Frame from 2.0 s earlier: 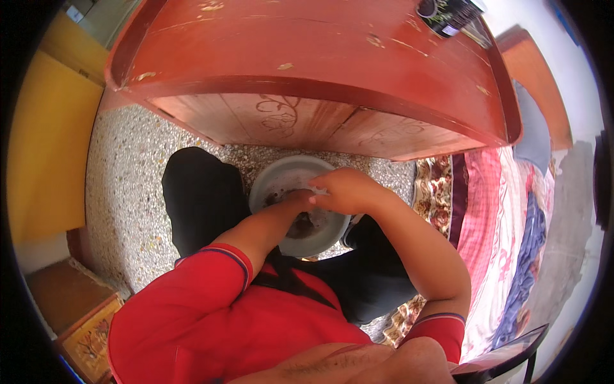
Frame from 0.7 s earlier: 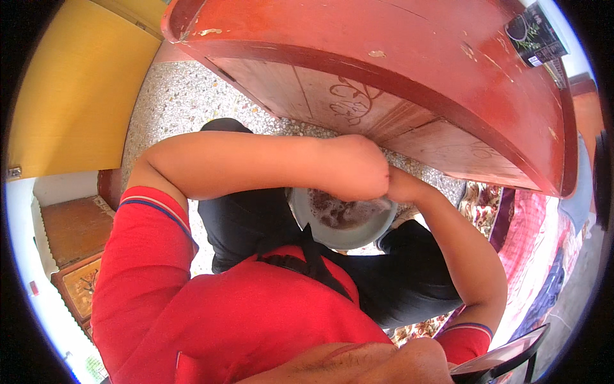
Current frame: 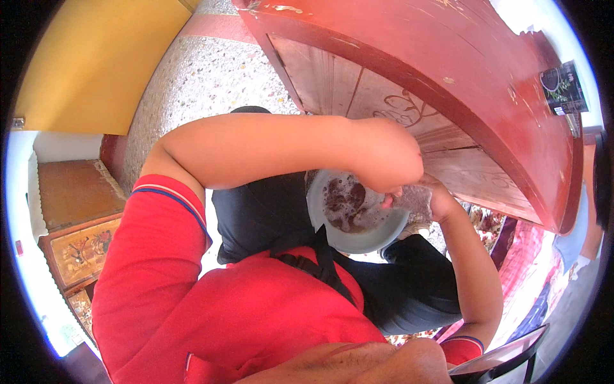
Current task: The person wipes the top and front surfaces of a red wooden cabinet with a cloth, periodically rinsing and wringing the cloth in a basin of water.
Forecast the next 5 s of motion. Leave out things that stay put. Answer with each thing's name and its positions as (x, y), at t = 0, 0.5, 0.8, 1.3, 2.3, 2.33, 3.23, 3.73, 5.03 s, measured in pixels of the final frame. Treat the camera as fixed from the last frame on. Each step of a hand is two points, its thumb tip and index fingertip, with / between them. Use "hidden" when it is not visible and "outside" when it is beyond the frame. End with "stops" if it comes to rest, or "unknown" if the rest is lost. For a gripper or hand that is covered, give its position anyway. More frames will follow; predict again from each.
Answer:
grey cleaning cloth: (414, 199) (392, 201) (417, 211) (401, 195) (414, 177) (413, 175) (417, 202) (411, 189) (429, 170)
left hand: (391, 195)/(386, 181) (374, 185)/(381, 174) (399, 204)/(420, 185) (385, 187)/(387, 178) (399, 187)/(399, 186) (400, 185)/(399, 184) (404, 186)/(413, 177) (399, 200)/(390, 196) (432, 193)/(415, 197)
right hand: (408, 177)/(388, 183) (390, 222)/(387, 213) (399, 190)/(400, 191) (394, 211)/(393, 205) (414, 182)/(414, 166) (415, 182)/(414, 166) (412, 209)/(405, 204) (411, 196)/(411, 185) (425, 176)/(425, 158)

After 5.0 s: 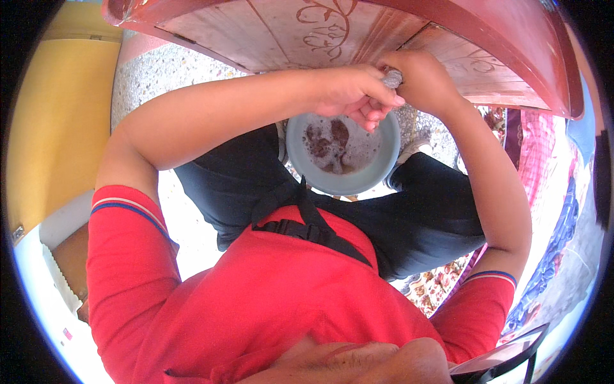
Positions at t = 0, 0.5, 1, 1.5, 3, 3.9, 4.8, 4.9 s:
grey cleaning cloth: (391, 79) (406, 79) (447, 76) (529, 33) outside (516, 33) (428, 32) (414, 43)
left hand: (402, 102)/(385, 114) (398, 89)/(393, 98) (401, 139)/(399, 137) (369, 175)/(363, 165) (359, 166)/(350, 153) (363, 138)/(356, 124) (391, 133)/(392, 119) (410, 128)/(408, 111)
right hand: (392, 88)/(384, 68) (413, 94)/(405, 63) (446, 96)/(448, 66) (529, 42)/(538, 37) outside (525, 59)/(541, 22) (473, 59)/outside (462, 68)/outside

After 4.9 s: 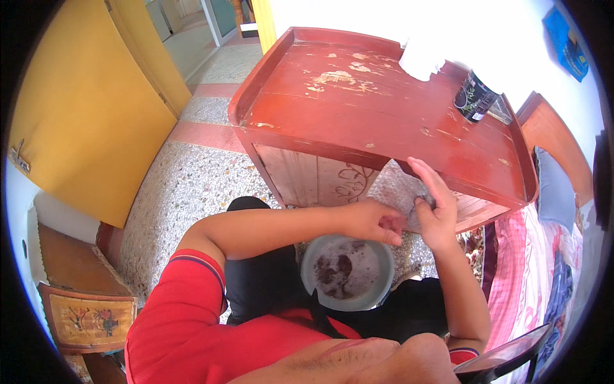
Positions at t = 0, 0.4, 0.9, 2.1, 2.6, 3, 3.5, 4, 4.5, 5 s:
grey cleaning cloth: (401, 192) (407, 174) (401, 177) (393, 161) (239, 64) (251, 80) (263, 69) (236, 97) (261, 63) (240, 85)
left hand: (398, 245)/(398, 237) (401, 188)/(389, 190) (396, 191)/(399, 176) (380, 162)/(379, 149) (244, 46)/(249, 51) (264, 70)/(254, 74) (272, 65)/(266, 74) (252, 79)/(254, 91) (273, 55)/(263, 63) (247, 68)/(238, 76)
right hand: (428, 202)/(419, 163) (420, 192)/(425, 156) (414, 180)/(416, 157) (405, 184)/(407, 162) (418, 181)/(414, 161) (420, 186)/(416, 173) (424, 187)/(422, 176) (431, 191)/(427, 181) (438, 194)/(434, 184) (443, 190)/(439, 180)

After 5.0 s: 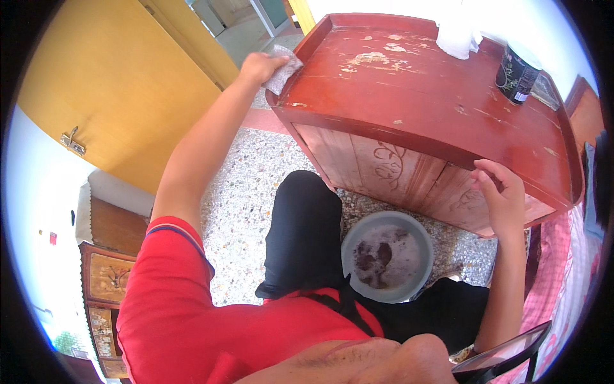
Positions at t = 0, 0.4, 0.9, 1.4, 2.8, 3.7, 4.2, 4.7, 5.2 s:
grey cleaning cloth: (283, 70) (344, 74) (451, 118) (329, 49) (334, 69) (412, 64) (348, 40) (441, 40) (423, 34)
left hand: (287, 54)/(281, 62) (348, 80)/(340, 60) (450, 161)/(443, 108) (360, 59)/(335, 47) (373, 91)/(356, 83) (447, 93)/(427, 75) (382, 55)/(364, 41) (461, 62)/(449, 47) (373, 21)/(352, 25)
right hand: (481, 175)/(477, 164) (475, 178)/(472, 168) (459, 181)/(457, 170) (459, 186)/(458, 174) (462, 200)/(462, 186) (450, 211)/(451, 198) (456, 223)/(454, 210) (452, 219)/(453, 212) (445, 216)/(443, 208)

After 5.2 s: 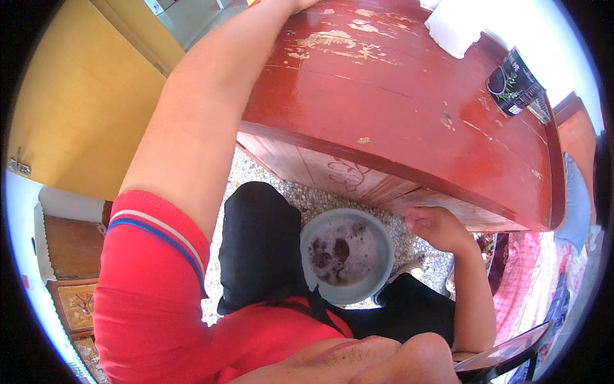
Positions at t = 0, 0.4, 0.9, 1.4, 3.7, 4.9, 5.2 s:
grey cleaning cloth: (399, 13) (382, 6) (387, 15) (393, 26) (441, 208) (446, 168) (472, 194)
left hand: outside (396, 14)/(371, 9) (335, 1)/(302, 1) (429, 50)/(402, 32) (431, 201)/(436, 204) (431, 199)/(432, 210) (419, 199)/(421, 211)
right hand: (409, 228)/(407, 216) (407, 229)/(406, 216) (417, 225)/(416, 209) (397, 218)/(399, 200) (459, 211)/(446, 205) (431, 188)/(441, 178) (469, 190)/(477, 192)

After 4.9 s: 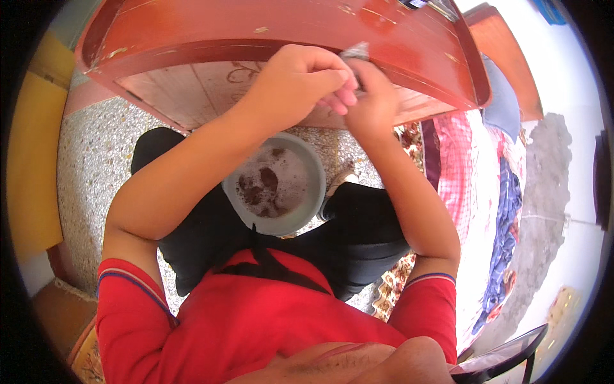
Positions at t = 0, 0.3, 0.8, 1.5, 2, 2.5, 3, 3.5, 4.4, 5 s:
grey cleaning cloth: (355, 56) (390, 79) (392, 71) (409, 76) (385, 67) (393, 68) (411, 80) (393, 69) (386, 73) (407, 90)
left hand: (348, 75)/(352, 89) (335, 76)/(341, 90) (360, 115)/(362, 127) (359, 135)/(358, 145) (361, 146)/(356, 155) (365, 158)/(359, 167) (369, 167)/(360, 173) (365, 173)/(356, 178) (335, 200)/(323, 193) (301, 214)/(288, 200)
right hand: (344, 77)/(352, 66) (385, 75)/(393, 77) (385, 62)/(396, 65) (406, 76)/(422, 67) (384, 71)/(395, 67) (388, 68)/(397, 64) (403, 73)/(412, 71) (392, 65)/(401, 67) (375, 72)/(384, 70) (400, 85)/(406, 85)

